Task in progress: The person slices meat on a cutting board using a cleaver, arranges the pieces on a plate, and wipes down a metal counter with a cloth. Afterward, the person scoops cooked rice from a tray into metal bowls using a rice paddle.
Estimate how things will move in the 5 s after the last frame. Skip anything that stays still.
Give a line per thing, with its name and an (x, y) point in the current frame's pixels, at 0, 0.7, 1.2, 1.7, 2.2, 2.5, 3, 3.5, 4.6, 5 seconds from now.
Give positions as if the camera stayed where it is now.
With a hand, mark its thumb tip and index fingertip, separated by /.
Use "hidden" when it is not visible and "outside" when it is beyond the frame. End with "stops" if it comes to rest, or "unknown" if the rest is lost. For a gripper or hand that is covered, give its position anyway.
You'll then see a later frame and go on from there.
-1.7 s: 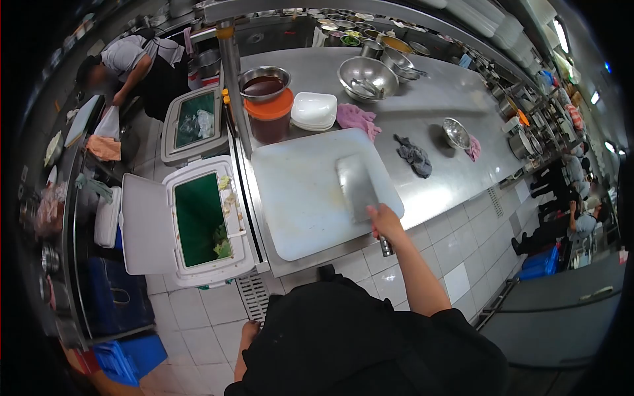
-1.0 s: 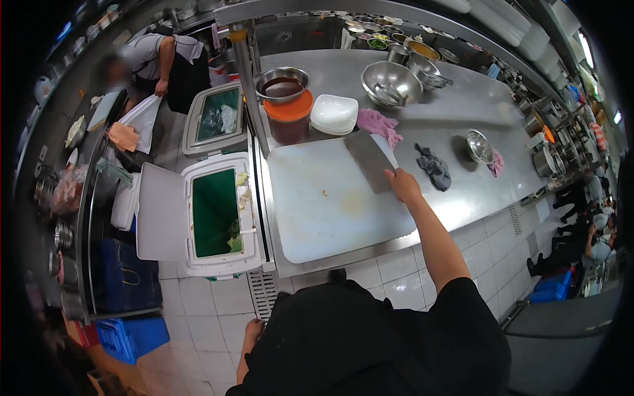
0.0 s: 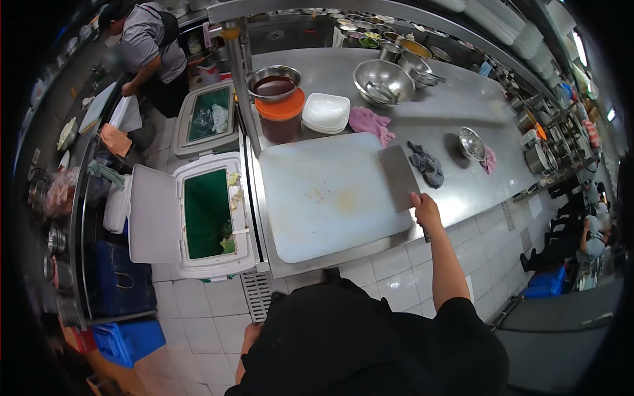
steel cleaver: (400, 183) (382, 206) (364, 224) (334, 228) (343, 225) (278, 226) (224, 234) (244, 236) (268, 221) (313, 180)
left hand: (263, 320)/(262, 323) (260, 304)/(258, 304) (258, 313)/(256, 316) (257, 309)/(256, 309) (248, 315)/(248, 317) (245, 315)/(245, 316) (220, 269)/(181, 246) (194, 209)/(168, 198) (191, 235)/(173, 223) (195, 280)/(184, 273)
right hand: (408, 191)/(414, 203) (392, 221)/(400, 228) (366, 245)/(380, 246) (335, 250)/(352, 252) (339, 243)/(354, 246) (282, 247)/(299, 246) (228, 258)/(242, 254) (253, 259)/(264, 252) (284, 235)/(293, 230) (331, 217)/(323, 198)

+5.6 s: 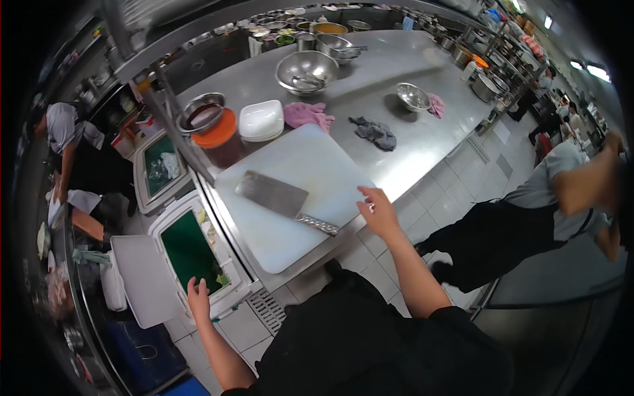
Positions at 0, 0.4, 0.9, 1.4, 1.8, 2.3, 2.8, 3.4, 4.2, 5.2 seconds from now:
dark gray cloth: (373, 133) (373, 133) (406, 182) (393, 143) (391, 163) hidden hidden hidden hidden hidden
small steel bowl with residue: (413, 97) (413, 97) (413, 97) (413, 97) (413, 97) (413, 97) (443, 73) (488, 140) (521, 138) (575, 169)
left hand: (205, 281)/(197, 276) (214, 282)/(205, 279) (239, 227)/(230, 223) (316, 158)/(309, 146) (390, 157)/(386, 151) (419, 107)/(407, 107) (443, 82)/(439, 81) (485, 136)/(483, 137) (519, 135)/(517, 135) (572, 166)/(572, 168)
right hand: (361, 201)/(362, 185) (381, 123)/(382, 112) (424, 175)/(420, 170) (403, 157)/(402, 140) (448, 172)/(448, 164) (508, 191)/(505, 191) (496, 245)/(495, 247) (499, 205)/(498, 207) (523, 186)/(521, 187) (577, 189)/(576, 191)

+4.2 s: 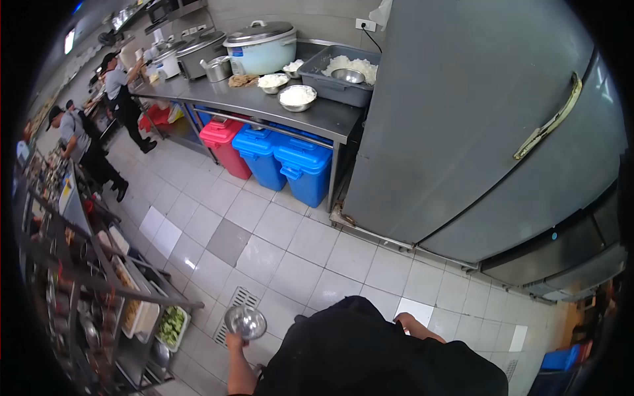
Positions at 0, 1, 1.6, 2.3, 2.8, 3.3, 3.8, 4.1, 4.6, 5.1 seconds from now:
small steel bowl with residue: (246, 322) (256, 95) (281, 59) (246, 80) (259, 78) stops
steel bowl full of rice: (297, 97) (299, 97) (343, 108) stops
steel mixing bowl: (348, 76) (348, 76) (348, 76) (352, 79) (305, 61) (247, 73) stops
left hand: (242, 329)/(238, 327) (249, 104)/(251, 105) (268, 60)/(269, 59) (235, 80)/(237, 85) (246, 52)/(251, 54) (239, 69)/(239, 71) (211, 60)/(199, 66) (211, 50)/(208, 53) (203, 36)/(206, 40) (211, 48)/(215, 50)
right hand: (392, 322)/(393, 323) (310, 95)/(315, 101) (349, 113)/(349, 119) (363, 80)/(370, 82) (316, 55)/(321, 54) (291, 87)/(292, 89) (312, 175)/(311, 186) (295, 207)/(293, 212) (293, 175)/(295, 180) (286, 184)/(287, 188)

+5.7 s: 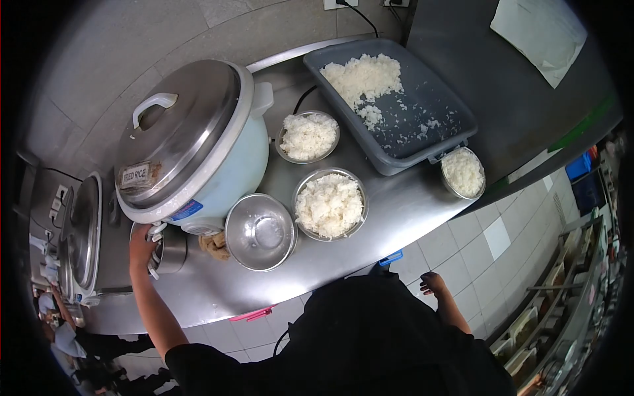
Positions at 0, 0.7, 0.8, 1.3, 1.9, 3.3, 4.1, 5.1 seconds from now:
steel mixing bowl: (260, 232) (260, 232) (260, 232) (260, 232) (260, 232) (255, 231) (342, 45) (338, 44)
white rice paddle: (157, 231) (155, 237) (150, 234) (131, 238) (92, 232) (477, 174) (414, 51) (389, 83)
left hand: (154, 238)/(149, 221) (157, 237)/(153, 229) (154, 235)/(149, 226) (136, 234)/(132, 229) (89, 277)/(76, 267) (224, 251)/(226, 256) (326, 48)/(327, 55) (322, 49)/(325, 57)
right hand: (421, 275)/(420, 276) (421, 280)/(419, 282) (418, 277)/(416, 278) (421, 284)/(419, 285) (434, 254)/(430, 255) (484, 192)/(476, 188) (424, 59)/(423, 59) (403, 91)/(401, 90)

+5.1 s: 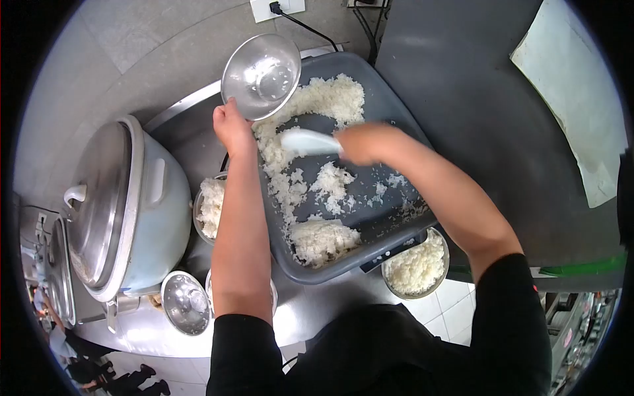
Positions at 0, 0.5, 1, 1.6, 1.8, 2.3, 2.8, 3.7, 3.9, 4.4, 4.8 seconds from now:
steel mixing bowl: (261, 77) (268, 78) (296, 101) (316, 152) (325, 147) (336, 158) (462, 331) (491, 394) outside outside hidden
white rice paddle: (319, 144) (313, 207) (364, 218) (395, 161) (354, 117) (435, 220) (480, 365) outside outside outside hidden
left hand: (231, 95)/(235, 107) (234, 93)/(238, 105) (256, 105)/(258, 119) (284, 125)/(278, 133) (291, 130)/(287, 137) (303, 132)/(294, 139) (479, 297)/(467, 297) (444, 324)/(441, 319) (450, 318)/(448, 313) (522, 314)/(520, 311) (488, 345)/(488, 339)
right hand: (342, 154)/(342, 148) (336, 206)/(336, 201) (365, 224)/(385, 219) (374, 159)/(386, 165) (379, 139)/(387, 134) (443, 256)/(445, 255) (462, 368)/(454, 362) outside outside outside unknown

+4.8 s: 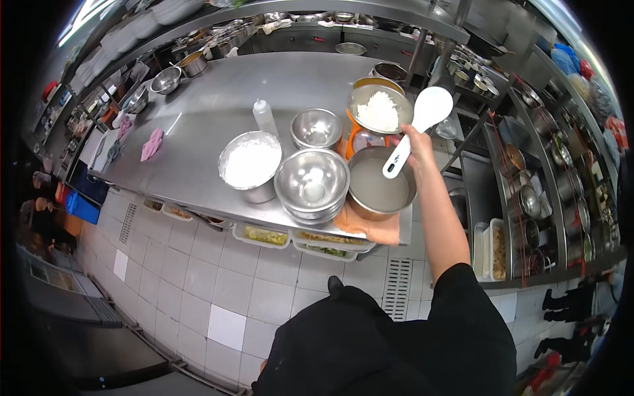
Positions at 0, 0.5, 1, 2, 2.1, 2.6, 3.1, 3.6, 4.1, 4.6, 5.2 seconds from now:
steel mixing bowl: (380, 109) (378, 108) (376, 105) (374, 111) (373, 111) (375, 112) (375, 112) (375, 112) (375, 110) (271, 314) outside
white rice paddle: (421, 124) (418, 123) (433, 133) (414, 109) (413, 107) (448, 137) (425, 172) (420, 176) (412, 92) (268, 262) outside
left hand: (276, 355)/(272, 356) (262, 323)/(260, 326) (249, 301)/(249, 305) (247, 304)/(248, 308) (257, 316)/(259, 319) (293, 341)/(292, 344) (274, 322)/(273, 324) (275, 324)/(273, 326) (281, 342)/(283, 344) (265, 392)/(265, 378) outside
right hand: (402, 123)/(400, 124) (403, 124)/(400, 128) (415, 141)/(410, 143) (395, 117)/(398, 126) (394, 115)/(396, 123) (431, 144)/(425, 151) (411, 190)/(414, 185) (416, 187)/(421, 189) (400, 109)/(401, 115) (281, 287)/(285, 283) outside

